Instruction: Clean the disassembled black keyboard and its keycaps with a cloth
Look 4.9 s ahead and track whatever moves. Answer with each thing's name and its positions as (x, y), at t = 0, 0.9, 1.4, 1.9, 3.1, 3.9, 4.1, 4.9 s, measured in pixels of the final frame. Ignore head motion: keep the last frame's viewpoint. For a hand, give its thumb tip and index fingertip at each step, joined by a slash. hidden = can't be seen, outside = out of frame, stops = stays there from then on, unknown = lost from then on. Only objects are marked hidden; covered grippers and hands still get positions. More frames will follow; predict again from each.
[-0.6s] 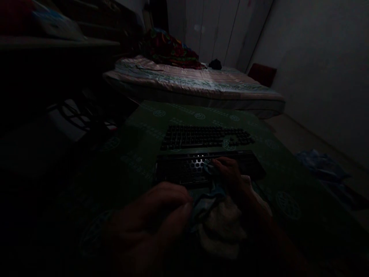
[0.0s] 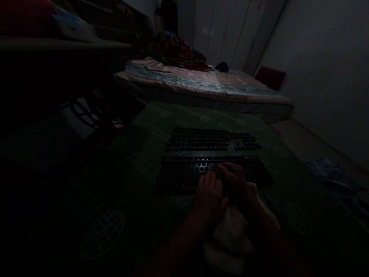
left hand: (226, 197)/(222, 184) (224, 195)/(218, 177) (224, 196)/(219, 178) (223, 195)/(218, 178) (223, 196)/(221, 181) (223, 196)/(223, 184) (223, 196)/(223, 185) (218, 191)/(221, 190)

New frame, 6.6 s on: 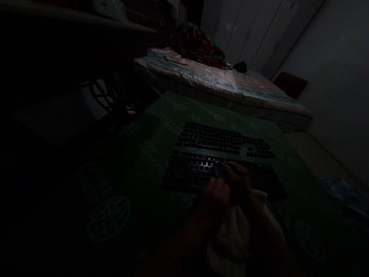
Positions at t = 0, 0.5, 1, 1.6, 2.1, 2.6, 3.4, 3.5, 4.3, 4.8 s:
white cloth with blue edge: (236, 232) (237, 234) (237, 234) (236, 233) (235, 233) (238, 228) (234, 225) stops
left hand: (224, 193)/(226, 196) (228, 196)/(229, 200) (229, 195)/(229, 200) (224, 194)/(228, 196) (223, 195)/(227, 197) (224, 199)/(226, 201) (219, 192)/(222, 195) stops
right hand: (224, 167)/(219, 168) (228, 172)/(221, 170) (227, 170)/(221, 170) (224, 169)/(218, 167) (221, 167)/(216, 169) (221, 174)/(215, 172) (217, 162)/(213, 167) (217, 164)/(212, 168) (214, 164)/(209, 168) (213, 165)/(208, 166)

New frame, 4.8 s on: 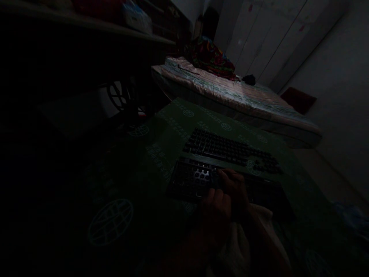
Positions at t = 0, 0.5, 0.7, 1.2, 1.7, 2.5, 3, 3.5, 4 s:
left hand: (223, 204)/(226, 208) (227, 219)/(230, 216) (227, 220)/(229, 217) (225, 216)/(229, 213) (228, 217)/(230, 214) (225, 216)/(227, 212) (224, 214)/(225, 210) (225, 216)/(225, 211) (227, 222)/(226, 216)
right hand: (221, 175)/(215, 175) (218, 181)/(214, 181) (218, 177)/(214, 182) (218, 174)/(216, 179) (219, 175)/(216, 179) (217, 175)/(215, 179) (214, 173)/(211, 177) (212, 173)/(210, 178) (212, 176)/(211, 183)

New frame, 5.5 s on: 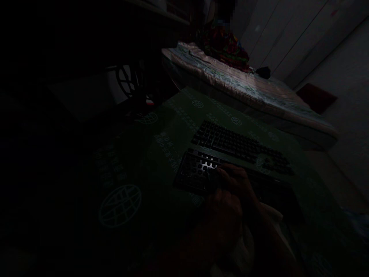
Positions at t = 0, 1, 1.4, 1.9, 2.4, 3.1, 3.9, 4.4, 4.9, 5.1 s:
white cloth with blue edge: (247, 240) (248, 241) (246, 241) (243, 242) (242, 245) (240, 252) (244, 247) (250, 252) (252, 259) (250, 259)
left hand: (234, 216)/(234, 209) (235, 219)/(233, 211) (231, 213)/(230, 206) (228, 210)/(227, 204) (225, 215)/(223, 207) (221, 218)/(223, 216) (216, 217)/(219, 217) (217, 229)/(219, 237) (220, 212)/(221, 191) (220, 211)/(223, 198)
right hand: (219, 169)/(217, 174) (219, 170)/(217, 175) (215, 168)/(214, 173) (213, 168)/(212, 173) (210, 171)/(209, 177) (209, 173)/(208, 178) (211, 174)/(212, 181) (223, 184)/(220, 192) (245, 212)/(237, 211) (243, 221)/(234, 219)

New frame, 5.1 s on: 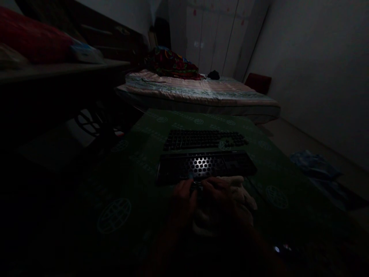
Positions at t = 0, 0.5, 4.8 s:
left hand: (192, 190)/(194, 181) (191, 193)/(195, 191) unknown
right hand: (204, 187)/(200, 188) (210, 187)/(207, 189) (248, 215)/(241, 210)

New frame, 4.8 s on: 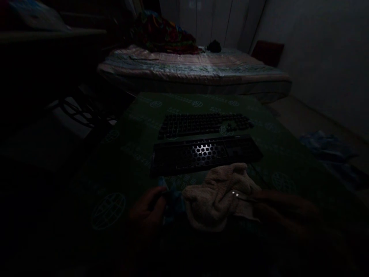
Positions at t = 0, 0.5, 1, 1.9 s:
white cloth with blue edge: hidden (221, 190) (207, 197) (184, 204)
thin metal tool: (242, 196) (235, 190) (228, 184) hidden
right hand: (252, 212)/(243, 207) (214, 208)/(211, 215) (230, 193)/(224, 190) (204, 213)/(197, 209)

